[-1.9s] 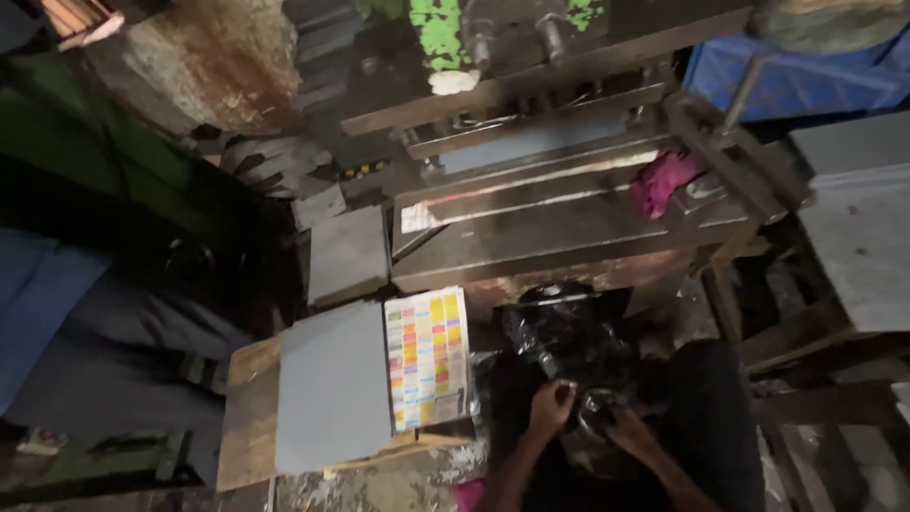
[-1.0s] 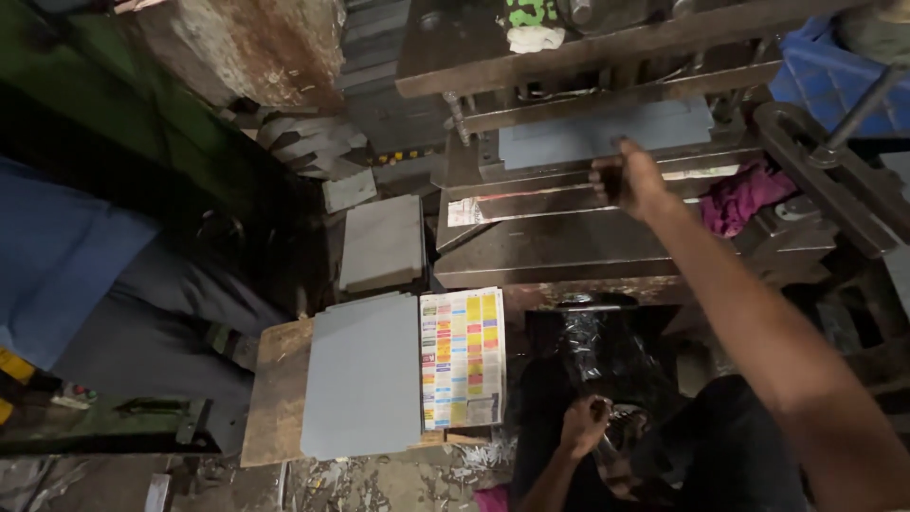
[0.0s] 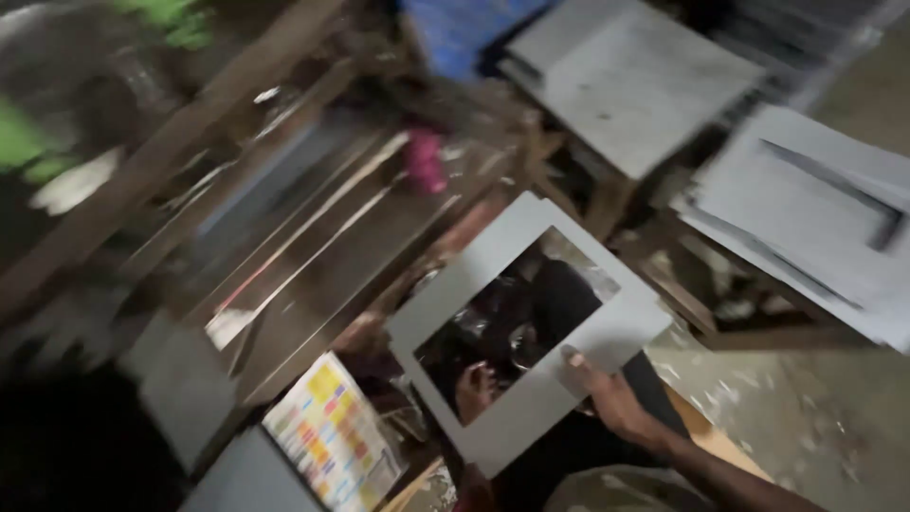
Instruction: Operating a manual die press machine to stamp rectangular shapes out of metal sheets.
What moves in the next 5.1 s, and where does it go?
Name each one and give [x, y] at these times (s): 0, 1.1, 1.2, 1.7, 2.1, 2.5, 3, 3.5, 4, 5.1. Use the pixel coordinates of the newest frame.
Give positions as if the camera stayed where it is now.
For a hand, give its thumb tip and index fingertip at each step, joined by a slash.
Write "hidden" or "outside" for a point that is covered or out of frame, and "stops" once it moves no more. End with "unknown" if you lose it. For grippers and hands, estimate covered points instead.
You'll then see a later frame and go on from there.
grey metal sheet: [519, 327] [825, 201] [823, 198] [804, 196] hidden hidden hidden hidden hidden [821, 185]
grey metal sheet: [249, 486] [249, 486] [249, 486] [249, 486] outside outside outside [316, 295] [298, 198] [292, 168]
left hand: [487, 369]/[489, 365] [486, 374]/[487, 368] [487, 373]/[488, 368] [489, 377]/[486, 370] [286, 468]/[270, 469] [342, 466]/[281, 505] outside [343, 369]/[355, 394] [296, 221]/[309, 235] unknown
right hand: [577, 356]/[576, 359] [720, 230]/[774, 190] [717, 228]/[770, 196] [722, 234]/[747, 205] [529, 335]/[530, 321] [516, 334]/[514, 324] [516, 342]/[516, 334] [523, 343]/[523, 330] [520, 353]/[521, 344] [537, 339]/[536, 334]

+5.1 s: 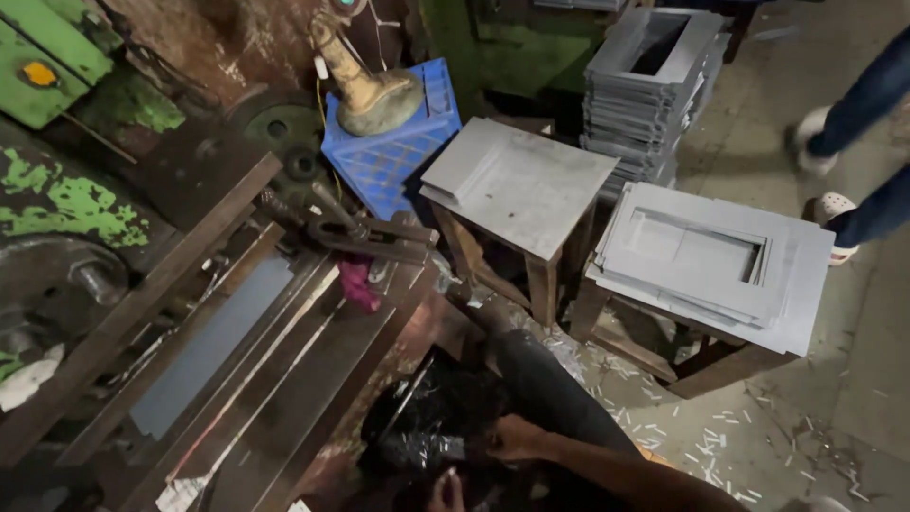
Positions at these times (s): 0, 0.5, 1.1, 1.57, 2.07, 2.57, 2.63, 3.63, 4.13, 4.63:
grey metal sheet: [210, 341] [210, 341] [210, 341] [218, 338] [395, 442] [696, 246] [713, 226] [685, 270] stops
right hand: [488, 452]/[487, 447] [467, 448]/[470, 443] [278, 361]/[285, 381] [226, 351]/[235, 377] [457, 450]/[456, 452] [720, 303]/[706, 314] [724, 286]/[710, 299] [464, 475]/[461, 466] [465, 480]/[462, 471] [486, 479]/[483, 464]

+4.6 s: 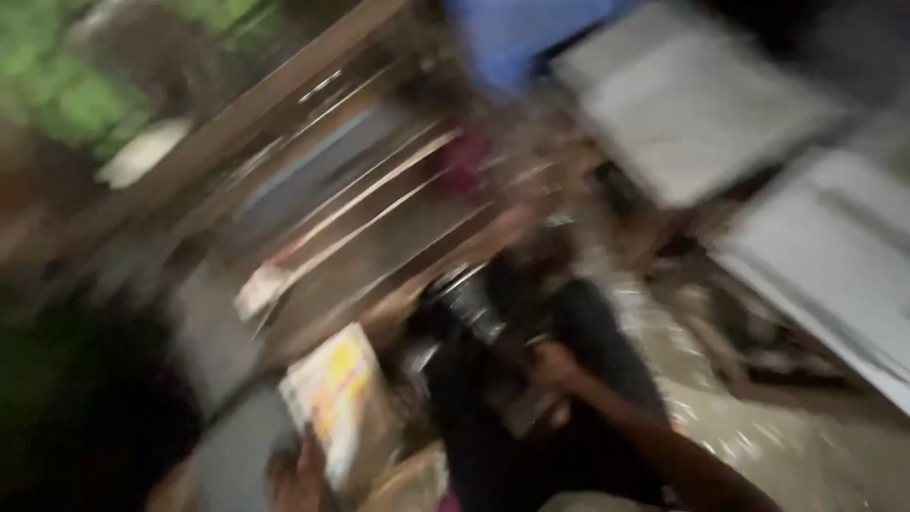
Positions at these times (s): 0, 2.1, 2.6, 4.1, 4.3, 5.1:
grey metal sheet: [249, 455] hidden [331, 294] [311, 180] stops
right hand: [527, 371]/[528, 358] [506, 371]/[510, 363] [518, 364]/[518, 358] [534, 378]/[536, 362] [539, 377]/[535, 363] [469, 287]/[475, 288]

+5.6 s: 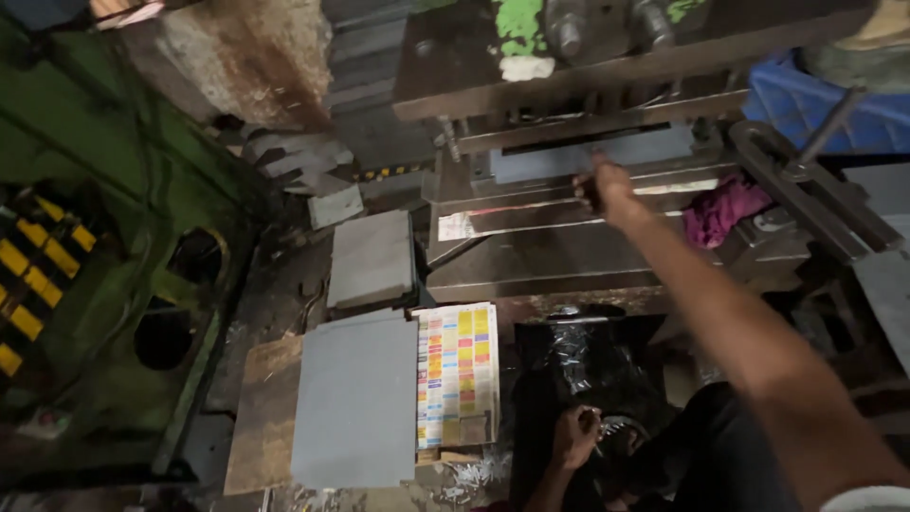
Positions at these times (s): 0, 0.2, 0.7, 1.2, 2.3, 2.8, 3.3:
grey metal sheet: [591, 146] [590, 164] [663, 374] outside outside outside hidden
right hand: [597, 150]/[577, 179] [598, 196]/[590, 209] [703, 466]/[690, 459] outside outside outside [608, 451]/[600, 435]

